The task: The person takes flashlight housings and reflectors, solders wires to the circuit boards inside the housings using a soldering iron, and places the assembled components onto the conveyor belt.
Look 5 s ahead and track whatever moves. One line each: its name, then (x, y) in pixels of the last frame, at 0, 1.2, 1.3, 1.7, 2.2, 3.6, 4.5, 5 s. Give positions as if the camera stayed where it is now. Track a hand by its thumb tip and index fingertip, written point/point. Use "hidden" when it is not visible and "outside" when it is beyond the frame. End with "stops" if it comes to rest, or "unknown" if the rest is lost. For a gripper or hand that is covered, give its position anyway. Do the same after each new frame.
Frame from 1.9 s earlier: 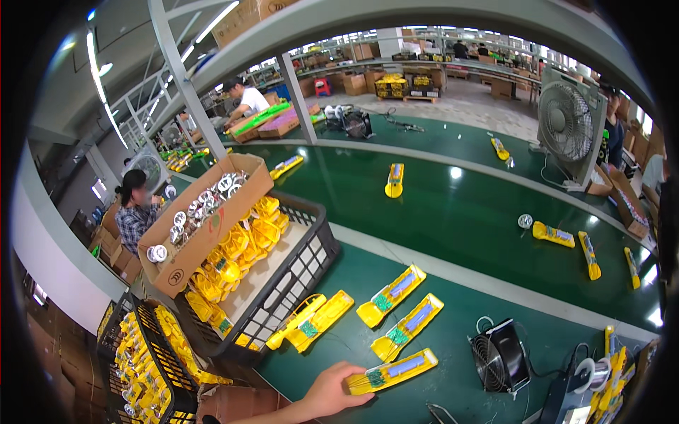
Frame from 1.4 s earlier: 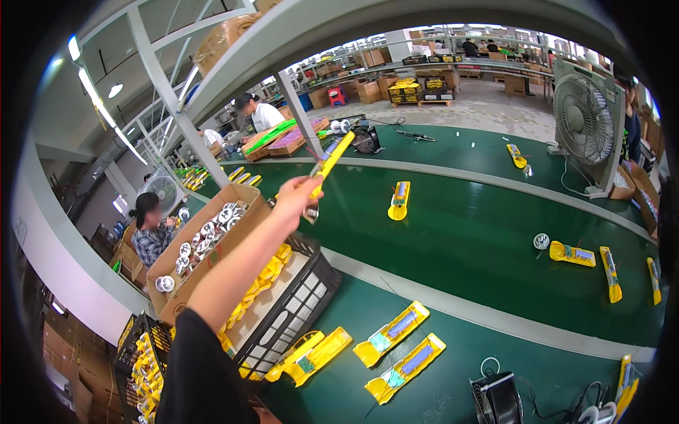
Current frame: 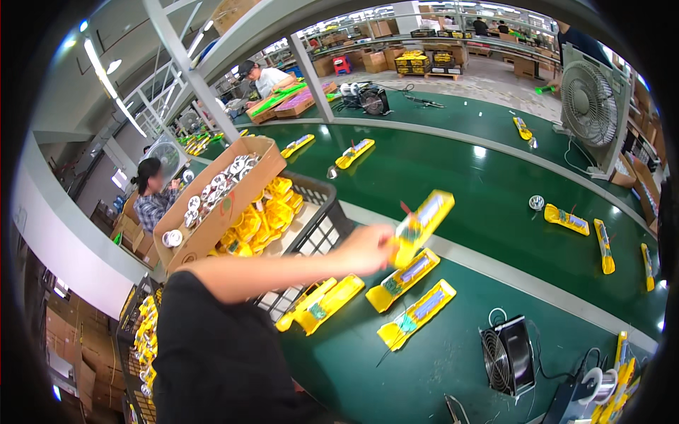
yellow flashlight housing: (421, 226) (399, 372) stops
soldering iron: (456, 412) hidden hidden hidden (456, 374) outside outside outside
bunch of silver reflectors: hidden hidden hidden (237, 192) (208, 161) (345, 314) (346, 319) (346, 319)
left hand: (395, 248)/(389, 253) (218, 194)/(220, 193) (224, 179)/(221, 175) (246, 198)/(240, 179) (203, 168)/(196, 151) (348, 354)/(351, 352) (366, 387)/(366, 382) (365, 399)/(362, 395)
right hand: outside (464, 418)/(471, 413) (474, 410)/(475, 406) (471, 415)/(472, 411) (475, 412)/(472, 411) outside outside outside

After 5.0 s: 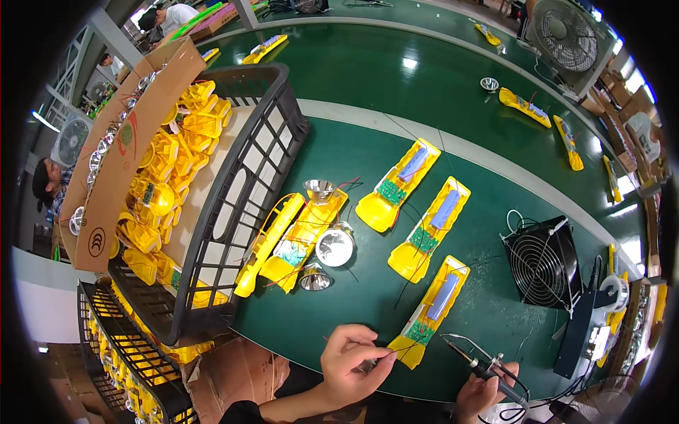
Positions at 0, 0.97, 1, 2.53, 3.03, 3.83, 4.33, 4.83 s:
soldering iron: (483, 368) (464, 381) (463, 381) (463, 384) (462, 383) (501, 384) (501, 385) (495, 382)
silver reflector with wires: (364, 365) (379, 367) (379, 368) hidden hidden (368, 363) stops
left hand: (389, 354)/(386, 352) (399, 356)/(393, 354) (399, 356)/(393, 353) (400, 356)/(394, 353) (400, 355)/(394, 353) (340, 369)/(333, 364) (392, 366)/(398, 349) (406, 365)/(423, 351)
right hand: (498, 378)/(496, 369) (468, 399)/(477, 386) (463, 400)/(472, 387) (462, 396)/(480, 387) (459, 400)/(479, 386) (506, 402)/(514, 397) (507, 399)/(511, 394) (505, 394)/(509, 390)

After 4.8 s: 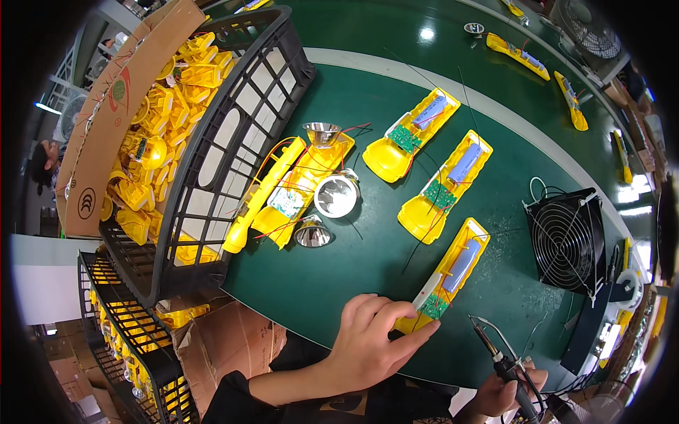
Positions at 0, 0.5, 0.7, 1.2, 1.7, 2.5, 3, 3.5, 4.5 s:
yellow flashlight housing: (447, 278) (442, 279) (442, 279) (428, 276) (583, 269) (632, 255) stops
yellow flashlight housing with reflector: (518, 56) (518, 56) (518, 56) (518, 56) (518, 56) (518, 56) (518, 56) (518, 56) (491, 44)
soldering iron: (505, 367) (505, 365) (506, 363) (511, 369) (513, 350) (520, 362) hidden hidden hidden
silver reflector with wires: (369, 333) (369, 333) (369, 333) (365, 317) (502, 352) hidden hidden hidden hidden
left hand: (411, 338)/(432, 323) (366, 340)/(378, 312) (389, 335)/(390, 299) (389, 307)/(383, 306) (525, 314)/(533, 318) (622, 279)/(624, 270) (602, 307)/(596, 297) (454, 48)/(446, 17) (464, 57)/(453, 42)
right hand: (515, 382)/(517, 377) (519, 381)/(519, 375) (518, 379)/(518, 372) (519, 381)/(520, 376) (509, 356)/(516, 354) (515, 353)/(518, 349) (501, 332)/(502, 333) (500, 356)/(499, 360) (508, 345)/(519, 341)

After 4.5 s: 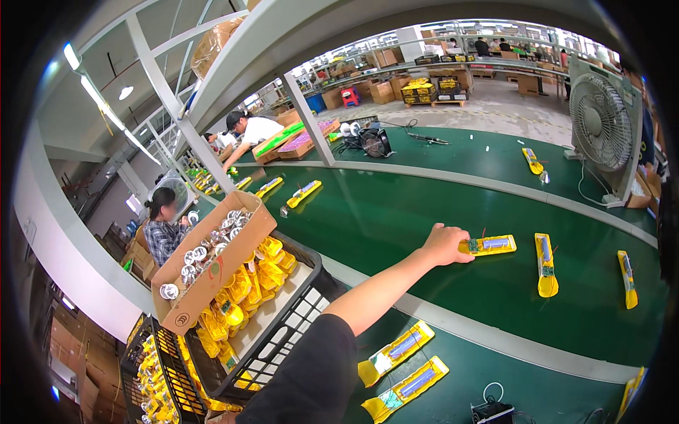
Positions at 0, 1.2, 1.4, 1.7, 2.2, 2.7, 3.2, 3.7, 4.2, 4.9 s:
yellow flashlight housing with reflector: (488, 246) (450, 222) stops
yellow flashlight housing: (545, 265) (529, 256) (520, 260) (426, 415) outside stops
silver reflector with wires: (329, 348) (329, 348) (329, 348) (329, 348) (329, 348) (338, 340) (325, 331) outside hidden hidden
left hand: (470, 258)/(464, 242) (521, 267)/(514, 269) (501, 277)/(492, 281) outside (311, 376)/(309, 374) (363, 335)/(353, 327) (346, 331)/(346, 331) outside outside outside

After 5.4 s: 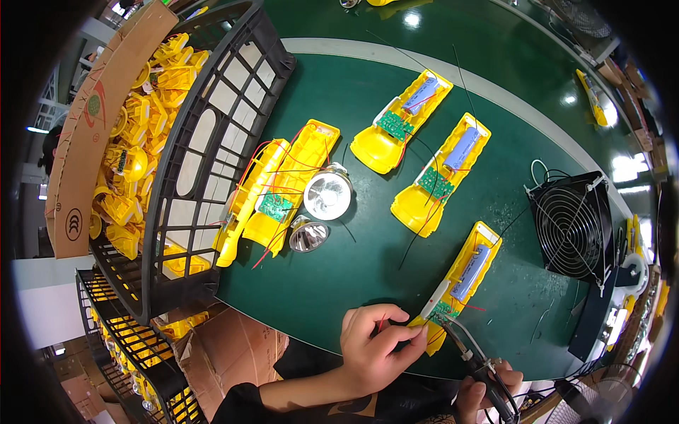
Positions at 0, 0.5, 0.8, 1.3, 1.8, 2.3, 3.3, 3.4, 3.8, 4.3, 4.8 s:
soldering iron: (480, 368) (481, 370) (486, 371) (479, 369) (478, 367) (479, 368) (486, 364) (489, 364) (494, 366) (493, 365) (487, 366)
right hand: (472, 383)/(491, 371) (482, 390)/(497, 376) (485, 386)/(501, 377) (478, 388)/(496, 376) (476, 385)/(494, 375) (475, 383)/(495, 374) (486, 384)/(500, 367) (487, 384)/(502, 367) (495, 381)/(500, 369) (501, 381)/(505, 369) (490, 382)/(499, 374)

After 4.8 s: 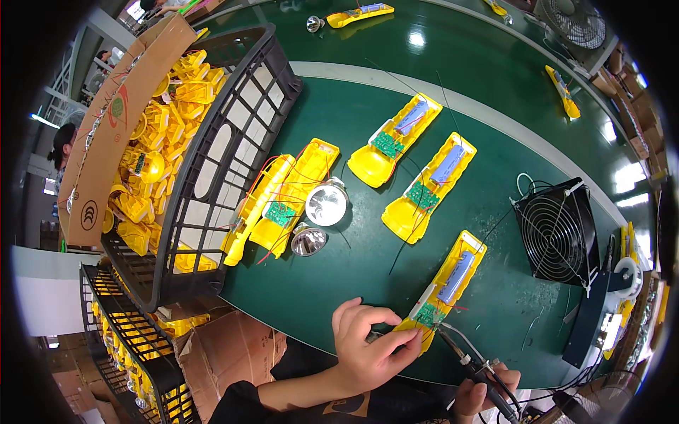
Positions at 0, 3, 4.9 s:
yellow flashlight housing with reflector: (360, 15) (360, 15) outside
left hand: (411, 334)/(411, 333) (290, 22)/(283, 9) (434, 11)/(432, 14)
right hand: (480, 384)/(490, 379) (494, 385)/(502, 379) (507, 371)/(507, 366)

